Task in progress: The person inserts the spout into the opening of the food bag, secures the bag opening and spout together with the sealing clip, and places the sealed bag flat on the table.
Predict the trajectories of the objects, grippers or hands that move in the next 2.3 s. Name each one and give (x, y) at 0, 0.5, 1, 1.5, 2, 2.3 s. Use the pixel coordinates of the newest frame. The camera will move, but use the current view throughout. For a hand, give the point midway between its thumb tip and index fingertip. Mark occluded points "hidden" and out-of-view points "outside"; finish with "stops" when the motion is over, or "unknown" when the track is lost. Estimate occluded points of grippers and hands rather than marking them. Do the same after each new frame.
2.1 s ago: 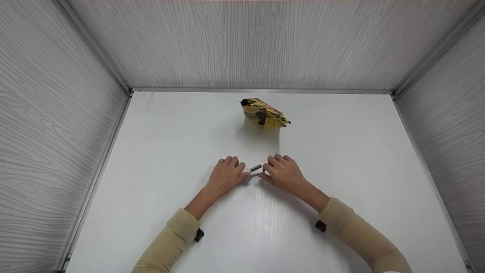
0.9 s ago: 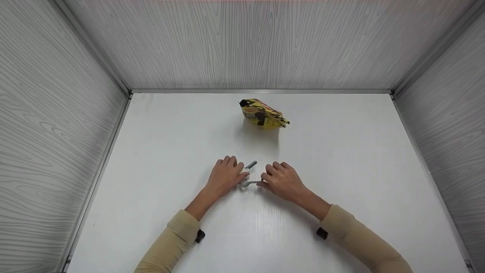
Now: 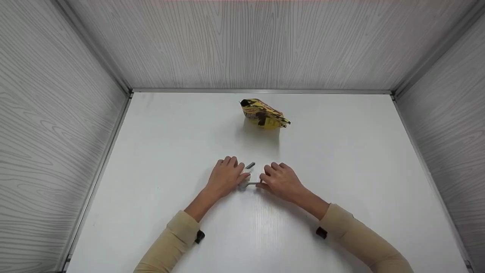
right hand: (257, 178) (260, 178) (263, 176) (266, 176) (265, 166) (265, 154)

